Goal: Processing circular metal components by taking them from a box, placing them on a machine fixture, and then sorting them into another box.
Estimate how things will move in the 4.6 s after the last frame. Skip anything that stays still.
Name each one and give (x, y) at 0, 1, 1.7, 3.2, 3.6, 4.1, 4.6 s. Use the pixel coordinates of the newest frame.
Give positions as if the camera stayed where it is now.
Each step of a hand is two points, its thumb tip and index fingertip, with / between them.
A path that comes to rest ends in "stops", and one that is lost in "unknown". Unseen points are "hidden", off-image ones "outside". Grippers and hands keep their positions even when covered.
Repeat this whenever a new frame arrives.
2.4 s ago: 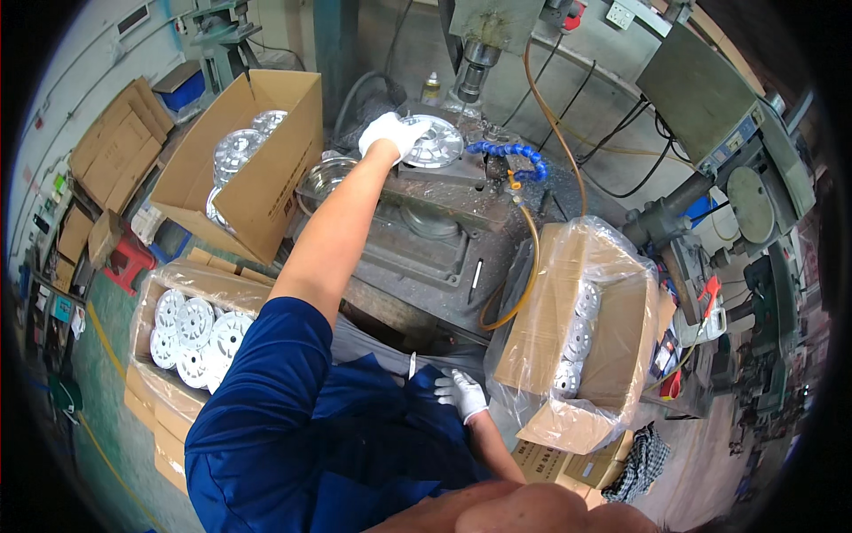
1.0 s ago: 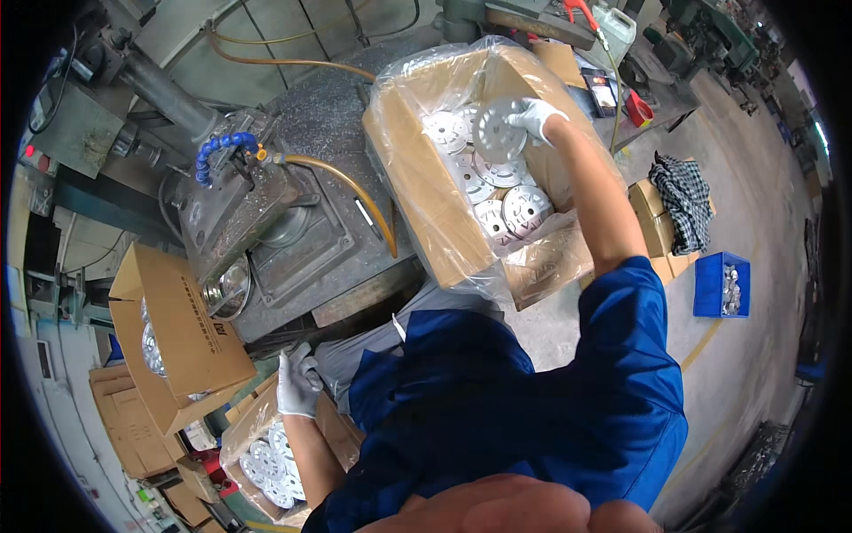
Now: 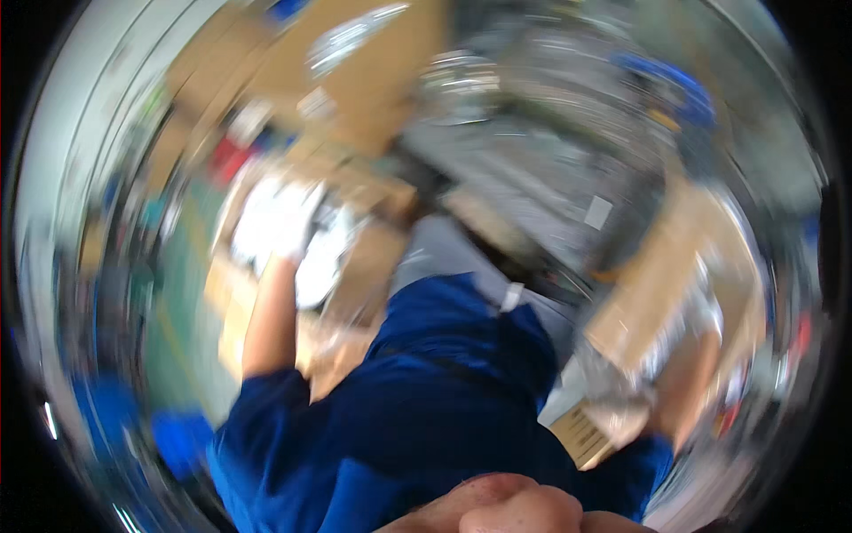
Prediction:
round silver metal disc: hidden (268, 202) (526, 228) (558, 51) stops
left hand: (312, 206)/(314, 192) (262, 212)/(258, 213) (524, 213)/(506, 151) (562, 35)/(523, 35) stops
right hand: (690, 294)/(689, 289) (623, 318)/(619, 296) (540, 244)/(534, 219) (560, 314)/(547, 302) (562, 318)/(551, 308) (553, 318)/(546, 308) (519, 314)/(512, 306)

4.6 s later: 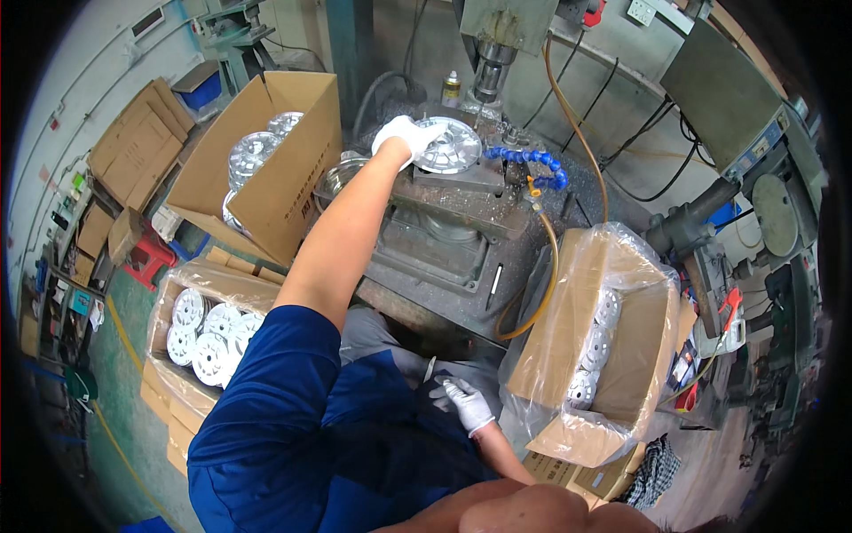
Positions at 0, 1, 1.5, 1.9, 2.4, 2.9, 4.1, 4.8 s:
round silver metal disc: (446, 145) (449, 145) (448, 145) (447, 144) (445, 142) (336, 192) (587, 349) hidden
left hand: (445, 130)/(411, 132) (446, 130)/(412, 130) (445, 130)/(409, 130) (445, 130)/(410, 129) (432, 113)/(410, 120) (335, 175)/(357, 172) (312, 324)/(315, 326) (205, 320)/(200, 314)
right hand: (445, 385)/(437, 379) (459, 379)/(445, 379) (459, 379)/(445, 380) (461, 379)/(447, 379) (463, 378)/(449, 377) (448, 398)/(447, 379) (560, 370)/(564, 370) (634, 351)/(628, 352)

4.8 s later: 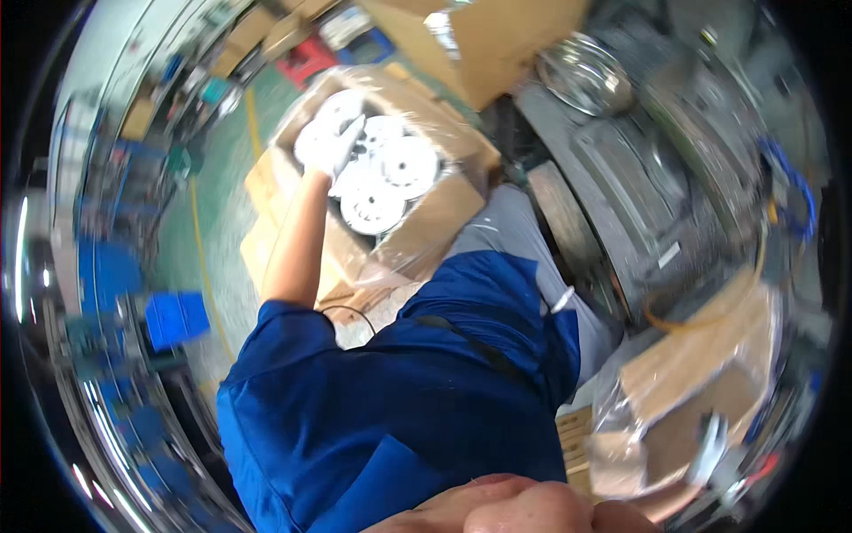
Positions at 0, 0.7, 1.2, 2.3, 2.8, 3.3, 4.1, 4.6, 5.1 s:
round silver metal disc: hidden (411, 173) (494, 174) (702, 89) stops
left hand: (355, 126)/(352, 119) (404, 153)/(397, 150) (441, 196)/(454, 170) (711, 73)/(680, 43) (716, 77)/(674, 48) stops
right hand: (700, 423)/(695, 418) (661, 391)/(661, 374) (632, 307)/(588, 290) (586, 344)/(580, 333) (582, 337)/(580, 327) (576, 342)/(576, 331) (560, 326)/(556, 320) stops

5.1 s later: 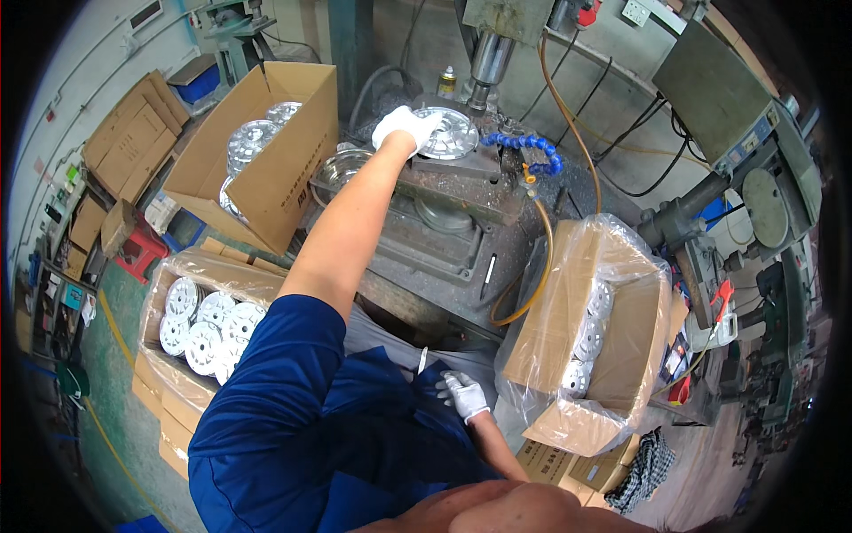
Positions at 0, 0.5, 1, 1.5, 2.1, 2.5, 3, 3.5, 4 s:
round silver metal disc: (443, 133) (444, 134) (443, 128) (340, 245) (644, 318) (611, 300) (604, 297) stops
left hand: (442, 118)/(409, 119) (442, 119)/(409, 120) (432, 97)/(407, 106) (357, 230)/(368, 227) (361, 268)/(376, 286) (262, 281)/(273, 291) (237, 288)/(244, 292) (166, 331)/(175, 325) (177, 302)/(182, 319)
right hand: (446, 376)/(441, 375) (447, 376)/(441, 374) (449, 375)/(444, 373) (450, 383)/(460, 351) (627, 307)/(623, 310) (602, 306)/(600, 306) (610, 305)/(612, 303) (619, 330)/(597, 315) (582, 321)/(566, 305)

